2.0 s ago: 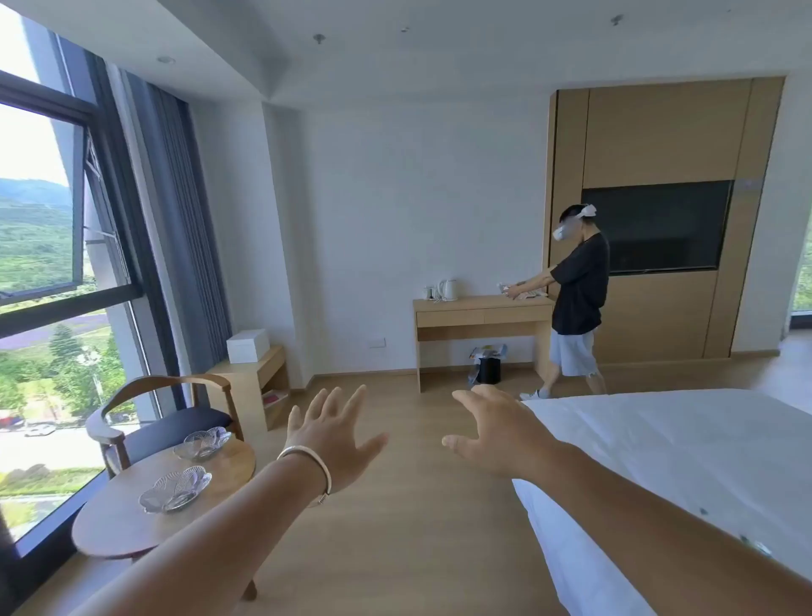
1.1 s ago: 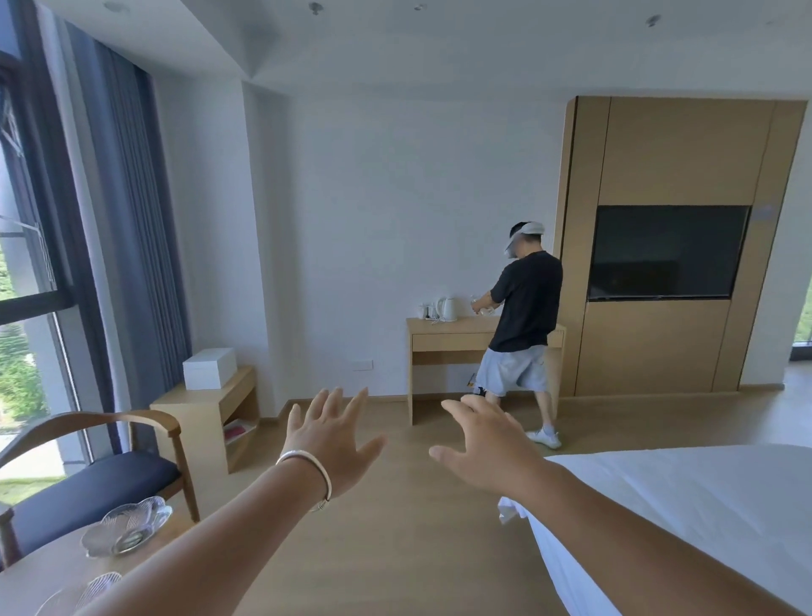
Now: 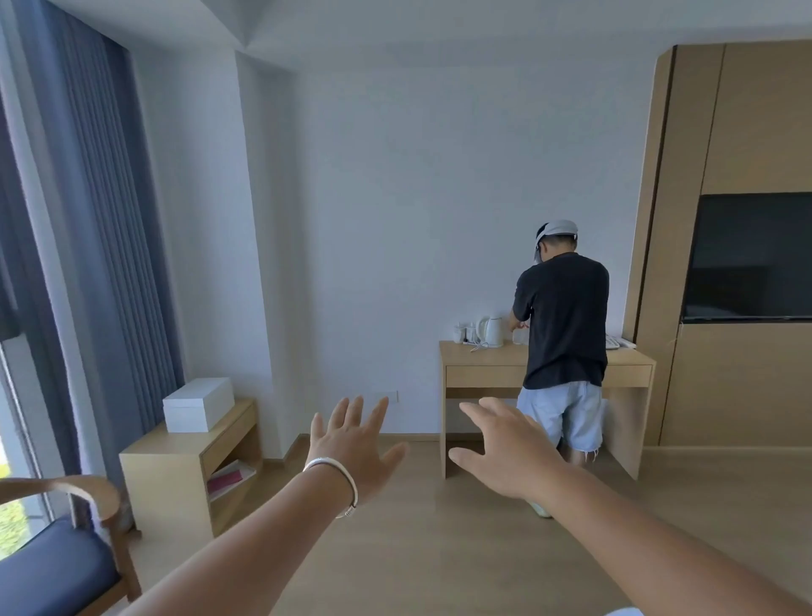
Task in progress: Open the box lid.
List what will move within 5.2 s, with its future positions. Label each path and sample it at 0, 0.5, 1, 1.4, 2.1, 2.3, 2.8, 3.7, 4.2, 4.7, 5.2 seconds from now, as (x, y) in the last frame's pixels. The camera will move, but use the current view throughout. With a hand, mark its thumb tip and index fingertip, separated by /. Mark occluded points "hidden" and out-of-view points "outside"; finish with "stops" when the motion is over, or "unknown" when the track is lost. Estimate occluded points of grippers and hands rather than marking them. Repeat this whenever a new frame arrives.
left hand: (402, 439)/(383, 390) (357, 358)/(347, 328) (350, 342)/(342, 324) (362, 318)/(354, 305) (354, 304)/(347, 294) (342, 301)/(335, 292) (290, 308)/(278, 300) (217, 331)/(200, 327) (192, 351)/(175, 351) (187, 368)/(168, 374) (187, 386)/(169, 396)
right hand: (450, 445)/(461, 397) (382, 364)/(396, 340) (372, 345)/(379, 329) (379, 322)/(385, 311) (367, 306)/(372, 297) (354, 303)/(359, 295) (302, 308)/(303, 300) (229, 328)/(222, 321) (204, 346)/(199, 341) (198, 363)/(195, 361) (206, 377)/(205, 376)

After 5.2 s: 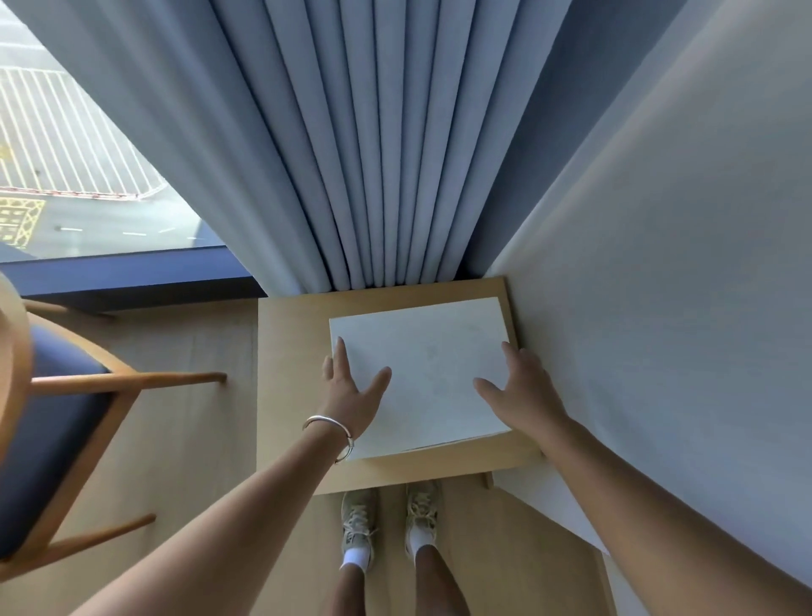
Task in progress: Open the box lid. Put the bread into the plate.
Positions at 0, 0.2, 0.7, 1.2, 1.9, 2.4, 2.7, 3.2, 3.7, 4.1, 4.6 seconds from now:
white box lid: (422, 376) (422, 376) (425, 375) (357, 371) (229, 426) (261, 427) (286, 425) (300, 415) (285, 413) stops
left hand: (386, 368)/(338, 336) (386, 369)/(335, 338) (382, 366)/(322, 349) (289, 385)/(253, 373) (165, 498)/(130, 515) (229, 488)/(189, 527) (263, 473)/(234, 503) (280, 466)/(243, 500) (239, 438)/(168, 413) (314, 370)/(267, 294) (400, 388)/(372, 317)
right hand: (475, 376)/(505, 339) (469, 376)/(499, 339) (462, 380)/(505, 333) (395, 361)/(438, 297) (222, 392)/(239, 314) (234, 395)/(226, 334) (254, 392)/(244, 340) (267, 385)/(258, 331) (290, 375)/(289, 307) (377, 365)/(394, 286) (439, 399)/(460, 330)

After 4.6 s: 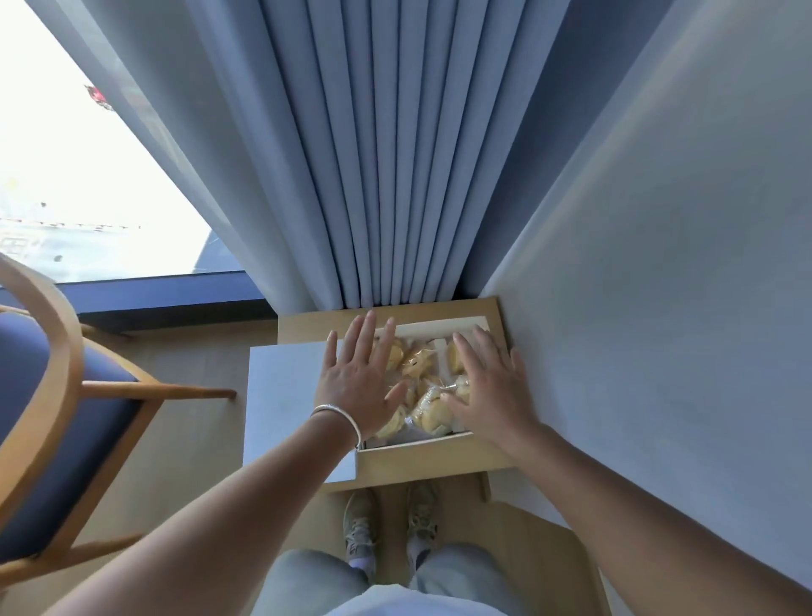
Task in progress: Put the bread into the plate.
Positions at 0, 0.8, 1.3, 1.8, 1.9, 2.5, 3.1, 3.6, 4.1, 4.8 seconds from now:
wrapped round bread: (388, 423) hidden hidden (388, 393) (376, 386) (89, 507) outside hidden hidden hidden
wrapped round bread: (433, 413) (433, 413) (424, 404) (427, 383) (422, 371) (197, 421) outside outside hidden hidden
left hand: (410, 375)/(388, 318) (407, 424)/(394, 377) (404, 429)/(392, 379) (401, 400)/(372, 356) (389, 393)/(361, 347) (129, 500)/(44, 460) outside unknown
right hand: (441, 387)/(458, 330) (418, 422)/(429, 369) (420, 422)/(423, 367) (420, 406)/(429, 338) (412, 394)/(422, 329) (214, 437)/(168, 372) outside unknown

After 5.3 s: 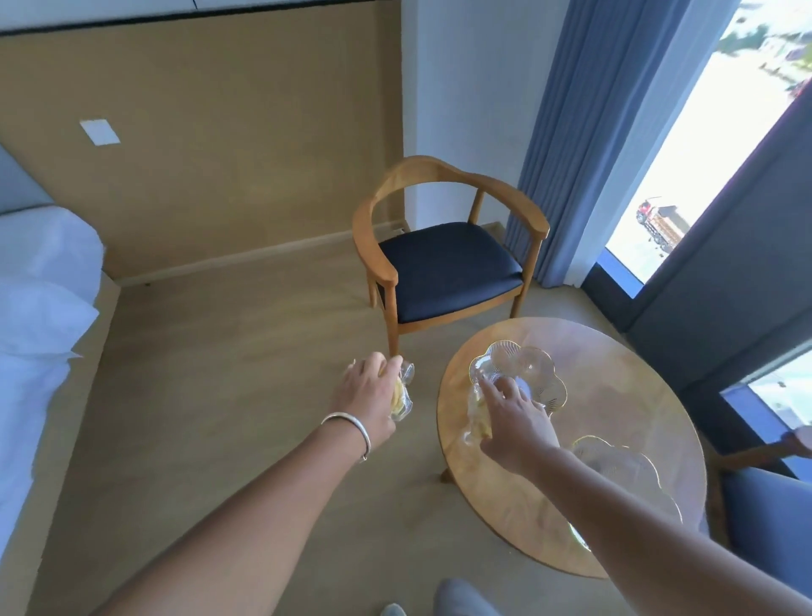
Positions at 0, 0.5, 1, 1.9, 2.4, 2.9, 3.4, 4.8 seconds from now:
wrapped round bread: (397, 392) (473, 345) (497, 369) (501, 378) (516, 375) (541, 370) hidden hidden
wrapped round bread: (482, 414) (513, 373) (517, 390) (514, 389) (534, 367) hidden hidden hidden
left hand: (390, 413)/(399, 356) (459, 364)/(484, 329) (480, 379)/(502, 363) (493, 392)/(515, 377) (542, 364)/(572, 345) (738, 485)/outside unknown
right hand: (483, 435)/(481, 382) (514, 392)/(526, 355) (511, 405)/(528, 385) (503, 395)/(522, 381) (545, 388)/(584, 378) (728, 519)/outside unknown

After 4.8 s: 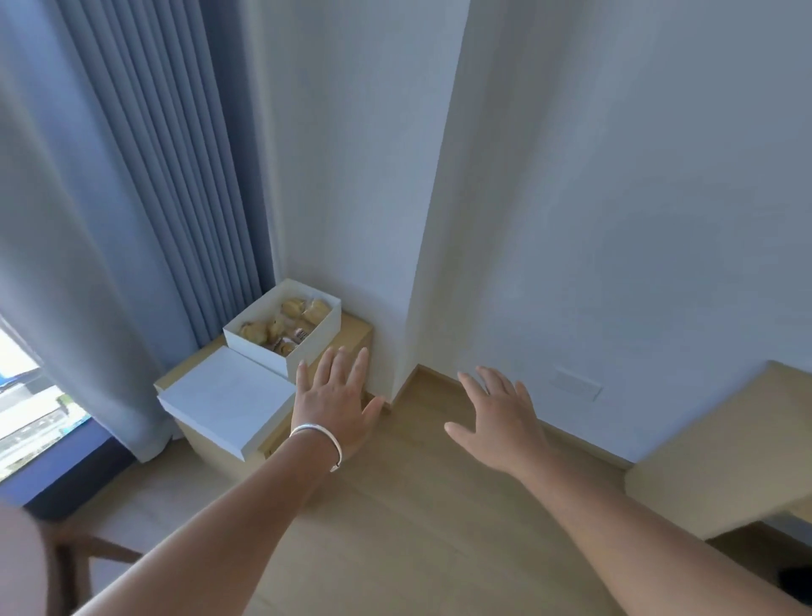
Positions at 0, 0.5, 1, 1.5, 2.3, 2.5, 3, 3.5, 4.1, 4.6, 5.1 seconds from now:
wrapped round bread: (284, 347) (284, 347) (284, 347) (284, 347) (284, 347) (284, 347) (291, 345) (286, 326) (244, 292) (182, 309) (131, 439)
wrapped round bread: (317, 310) (317, 310) (317, 310) (317, 310) hidden hidden hidden (297, 296) (264, 266) (207, 274) (151, 355)
left hand: (379, 392)/(360, 345) (331, 323)/(308, 295) (310, 289)/(287, 269) (282, 291)/(260, 273) (295, 329)/(270, 319) (302, 343)/(276, 328) (299, 347)/(276, 327) (291, 328)/(271, 309) (244, 293)/(221, 269) (193, 307)/(151, 283) (155, 423)/(69, 422)
right hand: (446, 418)/(462, 367) (375, 324)/(379, 289) (345, 291)/(341, 265) (313, 278)/(306, 258) (307, 316)/(287, 305) (316, 319)/(294, 311) (319, 315)/(293, 310) (312, 296)/(282, 291) (272, 273)/(240, 254) (216, 285)/(173, 266) (161, 364)/(86, 361)

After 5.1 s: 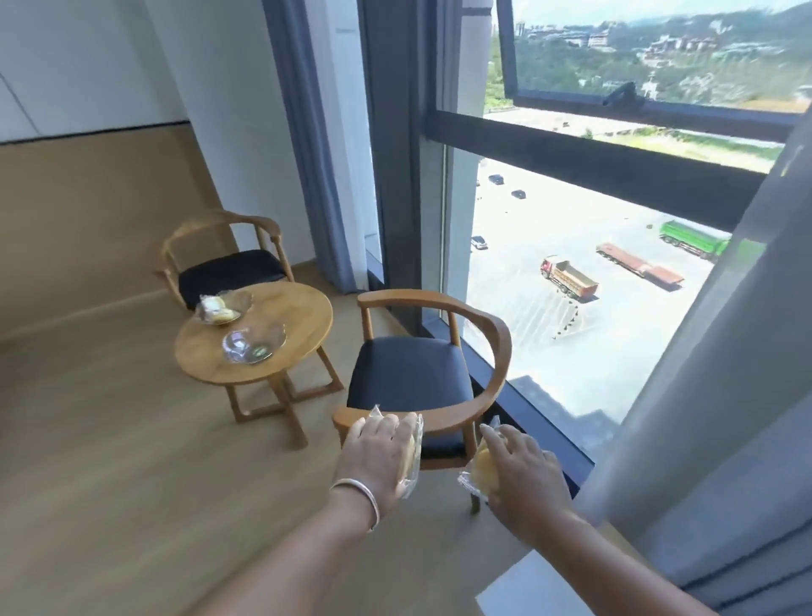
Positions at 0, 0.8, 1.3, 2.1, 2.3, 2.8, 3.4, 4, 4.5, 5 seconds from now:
wrapped round bread: (406, 453) (112, 421) (23, 400) (21, 330) (43, 312) (123, 294) (217, 316) (233, 337) (236, 344) (234, 315)
wrapped round bread: (483, 470) (192, 407) (106, 379) (87, 321) (97, 312) (149, 299) (227, 318) (241, 341) (245, 344) (239, 324)
left hand: (411, 472)/(410, 408) (117, 438)/(107, 378) (33, 416)/(14, 363) (25, 344)/(14, 311) (45, 325)/(41, 300) (126, 304)/(134, 285) (211, 324)/(229, 307) (232, 343)/(245, 333) (239, 349)/(258, 337) (239, 315)/(259, 300)
right hand: (492, 485)/(483, 418) (203, 418)/(190, 362) (119, 388)/(99, 344) (95, 331)/(90, 302) (106, 322)/(108, 294) (154, 308)/(176, 287) (222, 331)/(249, 310) (239, 350)/(258, 340) (242, 345)/(259, 346) (246, 320)/(271, 314)

